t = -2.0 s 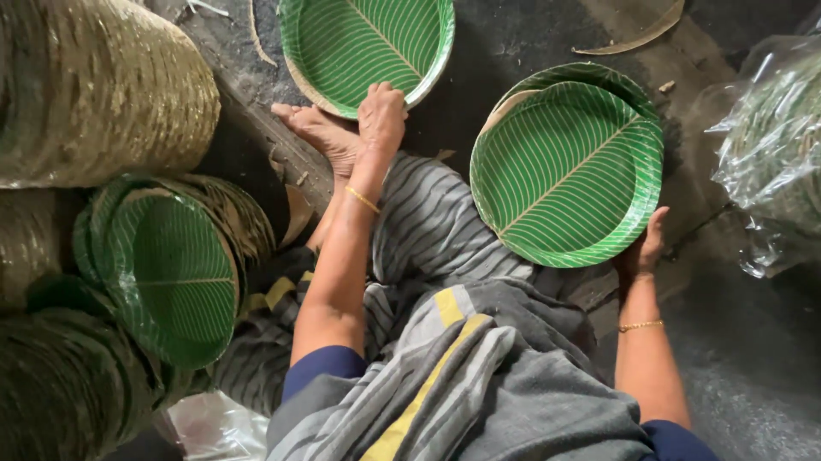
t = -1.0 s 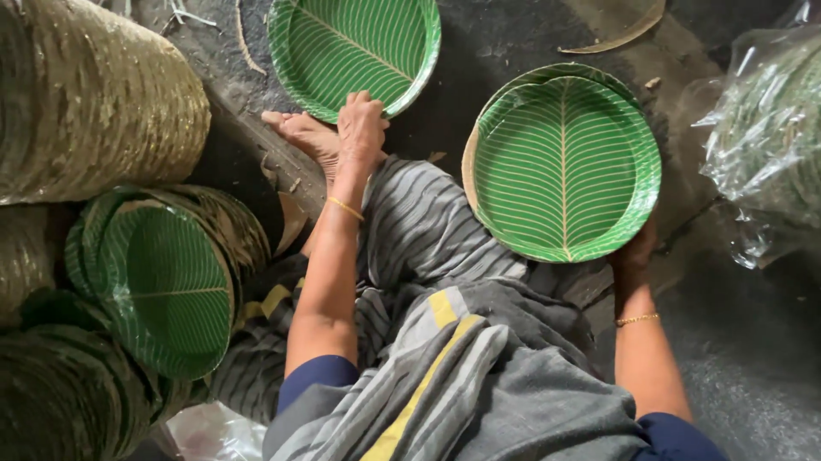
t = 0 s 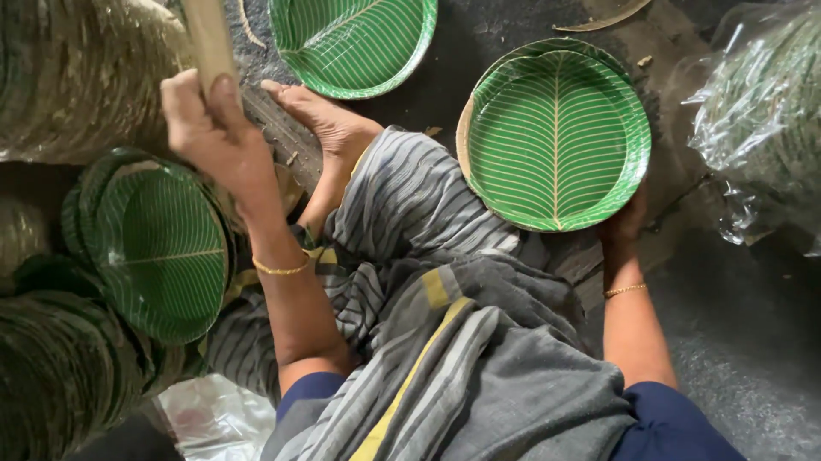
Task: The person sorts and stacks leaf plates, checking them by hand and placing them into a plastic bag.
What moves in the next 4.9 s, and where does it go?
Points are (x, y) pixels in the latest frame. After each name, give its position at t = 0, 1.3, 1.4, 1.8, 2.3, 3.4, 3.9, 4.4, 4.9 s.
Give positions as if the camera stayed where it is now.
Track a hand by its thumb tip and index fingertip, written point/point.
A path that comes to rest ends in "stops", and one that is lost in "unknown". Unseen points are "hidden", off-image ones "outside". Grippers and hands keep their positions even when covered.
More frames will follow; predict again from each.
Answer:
stack of green leaf plates: (555, 134) (561, 126) (556, 121) (496, 152) (480, 193) (404, 225) (401, 231) (405, 225) (399, 227)
green leaf plate: (209, 38) (255, 25) (329, 51) (571, 189) (512, 238) hidden hidden hidden hidden
left hand: (213, 72)/(216, 80) (240, 80)/(240, 80) (310, 146)/(306, 145) (518, 286)/(525, 263) (546, 301)/(524, 259) (395, 291)/(398, 290) (434, 292)/(422, 280) (373, 309)/(372, 299) (431, 287)/(420, 286)
right hand: (643, 175)/(619, 155) (638, 177)/(615, 153) (639, 172)/(614, 147) (611, 169)/(587, 152) (554, 162)/(528, 164) (425, 280)/(415, 196) (424, 267)/(410, 201) (429, 269)/(415, 192) (422, 252)/(412, 204)

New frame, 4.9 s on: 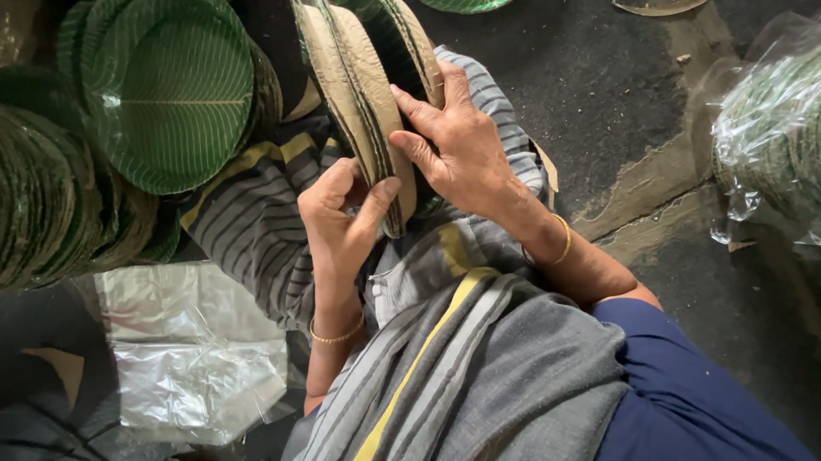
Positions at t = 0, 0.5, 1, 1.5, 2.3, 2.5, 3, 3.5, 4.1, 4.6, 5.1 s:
stack of green leaf plates: (372, 102) (374, 104) (368, 100) (369, 102) (457, 89) (458, 89) (445, 100) (472, 94) (479, 101) (490, 89) (498, 92)
left hand: (390, 179)/(380, 175) (395, 181)/(382, 175) (383, 179)/(375, 169) (384, 176)/(369, 186) (306, 153)/(303, 152) (282, 163)/(281, 167) (445, 106)/(434, 77) (384, 94)/(372, 75) (421, 46)/(391, 51) (404, 41)/(405, 69) (428, 17)/(405, 38)
right hand: (390, 137)/(392, 85) (391, 139)/(396, 86) (386, 171)/(394, 89) (398, 173)/(392, 96) (532, 118)/(563, 36) (536, 121)/(560, 36) (542, 109)/(555, 66) (533, 121)/(542, 93) (418, 148)/(444, 71) (455, 123)/(465, 47) (426, 134)/(469, 45)

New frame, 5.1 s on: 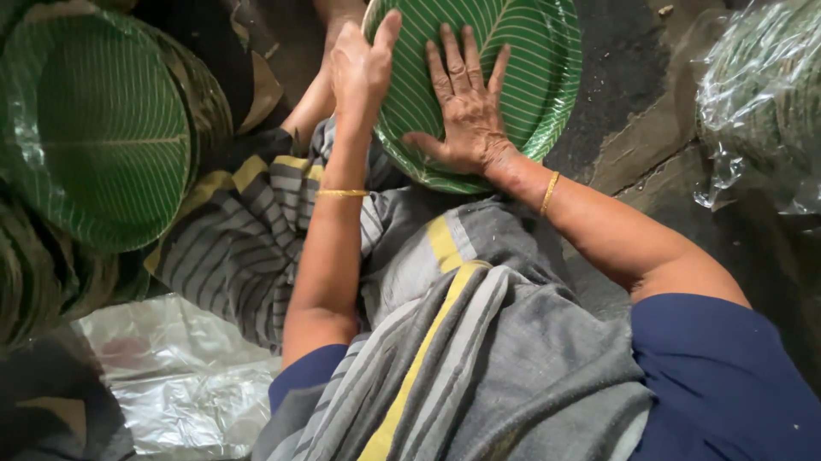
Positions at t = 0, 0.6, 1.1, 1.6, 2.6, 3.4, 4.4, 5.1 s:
stack of green leaf plates: (472, 85) (479, 63) (441, 66) (440, 75) (436, 90) (359, 115) (321, 122) (312, 127)
left hand: (387, 13)/(366, 37) (386, 72)/(381, 70) (360, 52)/(352, 48) (358, 42)/(349, 44) (356, 76)/(352, 81) (340, 137)/(337, 131) (351, 179)/(339, 164) (326, 193)/(319, 181)
right hand: (402, 142)/(433, 42) (406, 145)/(419, 64) (425, 162)/(405, 86) (400, 172)/(391, 84) (412, 194)/(387, 113) (372, 9)/outside (299, 37)/(258, 0) (323, 80)/(258, 14)

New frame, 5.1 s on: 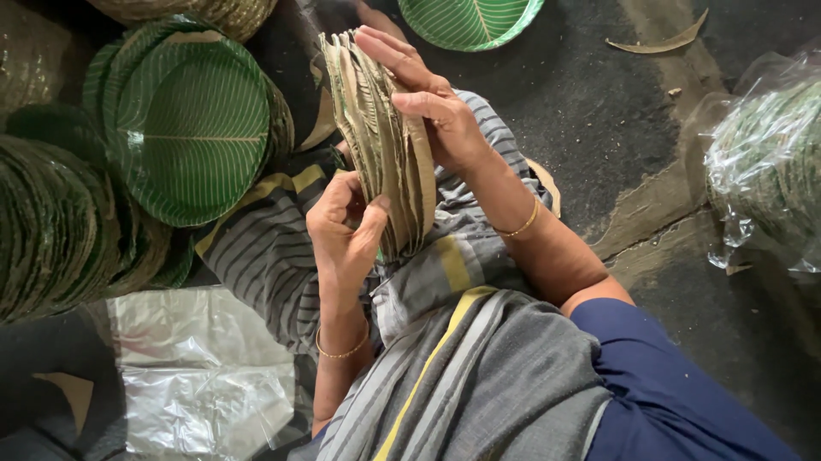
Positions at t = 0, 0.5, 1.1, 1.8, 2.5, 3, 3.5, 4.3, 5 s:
stack of green leaf plates: (381, 141) (385, 140) (487, 136) (454, 148) (454, 148) (454, 148) (454, 148) (452, 139) (456, 149)
clear plastic bag: (203, 371) (203, 371) (132, 404) (118, 414) (351, 129) (439, 104) (460, 116) (407, 128) (362, 135)
left hand: (381, 197)/(378, 186) (400, 198)/(393, 182) (209, 294)/(199, 298) (159, 354)/(150, 357) (361, 167)/(321, 140) (379, 165)/(357, 137) (381, 94)/(363, 87) (312, 148)/(324, 151) (365, 166)/(363, 163)
right hand: (406, 104)/(365, 46) (398, 101)/(368, 49) (530, 169)/(534, 115) (337, 200)/(322, 177) (521, 103)/(523, 101) (544, 136)/(548, 92) (539, 165)/(505, 125) (441, 215)/(429, 131) (367, 190)/(373, 173)

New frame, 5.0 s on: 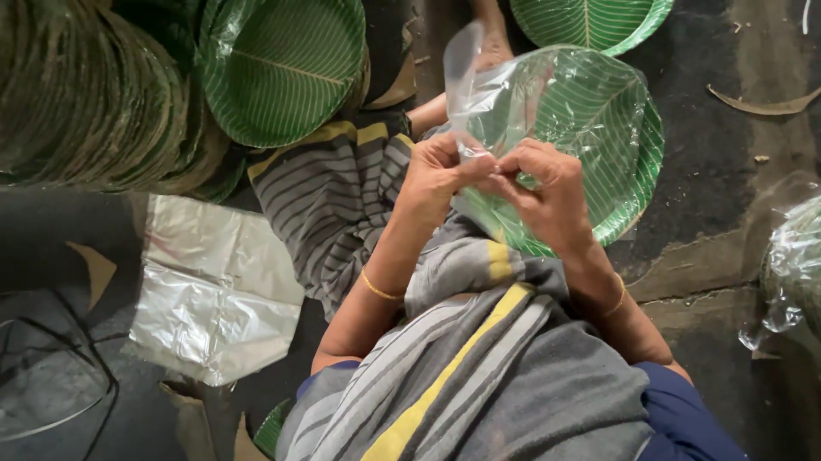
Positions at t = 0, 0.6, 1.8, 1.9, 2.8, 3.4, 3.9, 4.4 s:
stack of green leaf plates: (562, 151) (562, 151) (562, 151) (562, 151) (562, 151) (562, 151) (618, 139) (557, 168)
clear plastic bag: (539, 134) (486, 147) (556, 25) (570, 36) (562, 76) (550, 162) (633, 143) (566, 167)
left hand: (484, 162)/(482, 158) (552, 156)/(540, 131) outside (457, 26)/outside (478, 113)/(462, 121) (468, 259)/(461, 243) (497, 119)/(478, 127) (420, 227)/(424, 219)
right hand: (483, 185)/(495, 172) (472, 188)/(542, 63) (705, 57)/(712, 67) (688, 63)/(681, 67) (646, 146)/(645, 119) (659, 216)/(666, 214) (802, 184)/(803, 187) (620, 217)/(636, 196)

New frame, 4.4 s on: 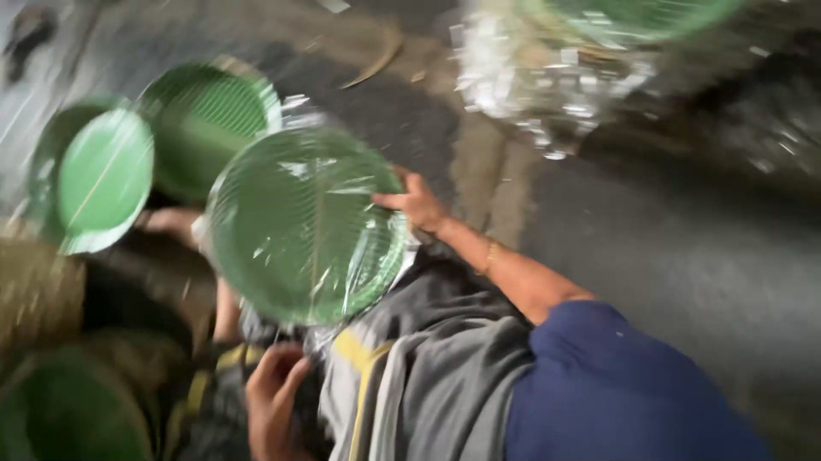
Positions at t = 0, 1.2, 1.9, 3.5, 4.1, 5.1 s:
small bunch of green leaf plates: (100, 179) (100, 179) (37, 220) (310, 269) (337, 227) (303, 257)
green leaf plates: hidden hidden hidden (384, 77) (326, 227) hidden
green leaf plate with tan edge: (71, 416) (71, 416) (71, 416) (71, 416) outside (284, 261)
left hand: (306, 363)/(302, 355) (221, 228)/(198, 213) outside/(0, 309) (261, 358)/(249, 339) (207, 454)/(188, 449) (385, 301)/(376, 297)
right hand: (377, 195)/(369, 171) (346, 276)/(325, 226) (328, 302)/(291, 264) (447, 99)/(428, 66) (389, 214)/(354, 192) (359, 236)/(333, 174)

